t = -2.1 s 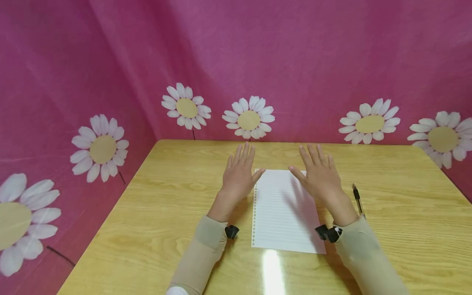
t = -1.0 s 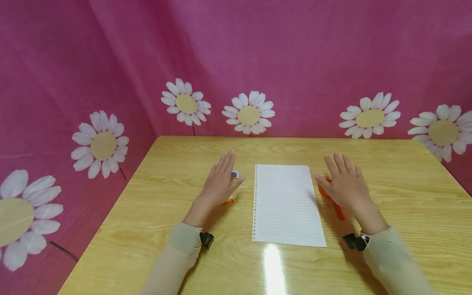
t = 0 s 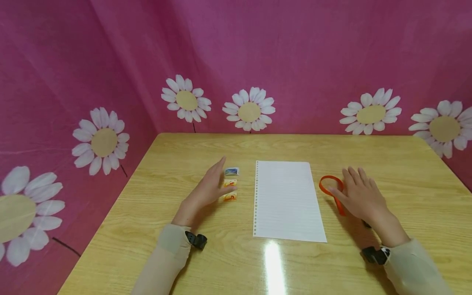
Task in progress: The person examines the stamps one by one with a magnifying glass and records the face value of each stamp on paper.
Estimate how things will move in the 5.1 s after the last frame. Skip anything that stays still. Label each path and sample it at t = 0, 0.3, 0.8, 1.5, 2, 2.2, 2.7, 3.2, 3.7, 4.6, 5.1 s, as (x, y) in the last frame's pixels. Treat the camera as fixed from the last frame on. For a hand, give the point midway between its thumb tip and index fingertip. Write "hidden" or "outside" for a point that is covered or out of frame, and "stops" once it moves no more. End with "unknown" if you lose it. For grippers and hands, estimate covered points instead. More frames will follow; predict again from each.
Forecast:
left hand: (234, 171) (234, 177) (233, 186) (232, 194) stops
right hand: (333, 177) (337, 182) (338, 188) (336, 194) (337, 200) (337, 202) (339, 205) (341, 203) (343, 204) (345, 201) (344, 199)

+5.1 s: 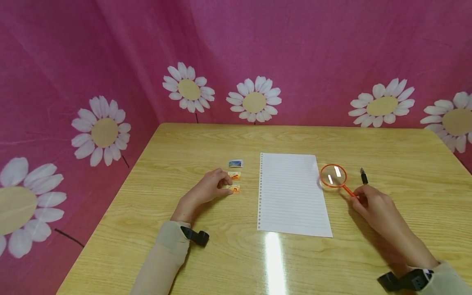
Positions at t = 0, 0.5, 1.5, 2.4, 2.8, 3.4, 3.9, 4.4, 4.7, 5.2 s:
orange magnifying glass: (337, 179) (333, 180) (319, 183) (305, 185) (297, 186) (283, 188) (273, 189) (263, 189) (259, 190) (254, 189)
right hand: (351, 194) (347, 196) (336, 198) (322, 198) (315, 199) (302, 199) (292, 200) (284, 200) (281, 200) (275, 199)

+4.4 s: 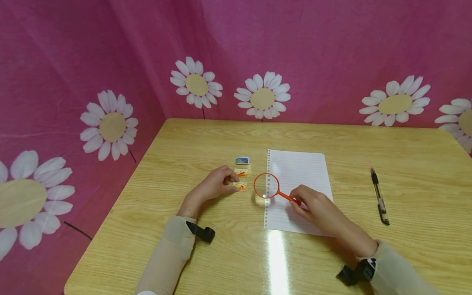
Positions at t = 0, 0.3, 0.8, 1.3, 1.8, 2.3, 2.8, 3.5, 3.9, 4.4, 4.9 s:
orange magnifying glass: (271, 188) (267, 188) (261, 187) (254, 188) (251, 188) (250, 189) (251, 189) (250, 189) (253, 188) (259, 188) (269, 188)
right hand: (292, 199) (289, 199) (283, 198) (276, 198) (273, 198) (272, 198) (272, 199) (273, 199) (275, 199) (281, 199) (290, 200)

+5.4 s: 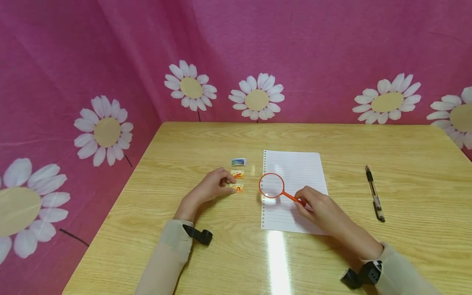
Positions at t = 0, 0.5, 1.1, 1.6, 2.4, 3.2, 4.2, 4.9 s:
orange magnifying glass: (276, 188) (289, 187) (306, 186) (320, 185) (338, 187) (346, 178) (347, 181) (348, 182)
right hand: (297, 200) (309, 200) (325, 200) (336, 201) (355, 204) (356, 198) (355, 196) (355, 202)

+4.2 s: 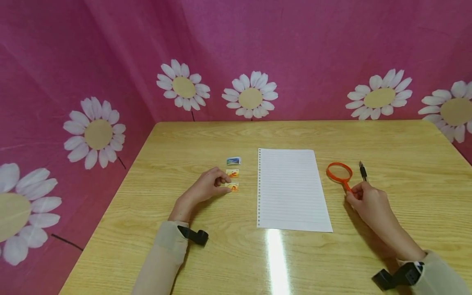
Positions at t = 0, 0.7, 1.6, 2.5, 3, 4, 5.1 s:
black ballpoint pen: (365, 178) (365, 178) (365, 178) (365, 178) (371, 190) (370, 186) (372, 183)
left hand: (233, 185) (233, 185) (236, 186) (252, 200) (258, 208) (263, 217) (263, 217)
right hand: (349, 192) (349, 198) (352, 190) (359, 177) (359, 171) (361, 169) (367, 171)

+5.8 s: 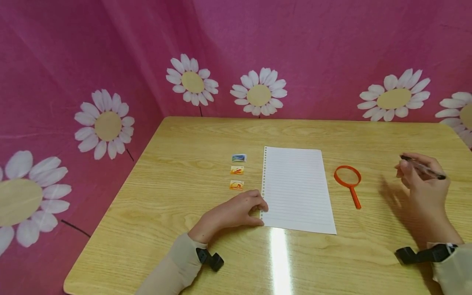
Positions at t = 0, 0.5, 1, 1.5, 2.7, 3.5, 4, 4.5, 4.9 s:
black ballpoint pen: (423, 167) (432, 165) (420, 172) (387, 172) (324, 165) (307, 163) (301, 165) stops
right hand: (398, 158) (402, 158) (381, 167) (353, 169) (298, 166) (284, 168) (281, 169) stops

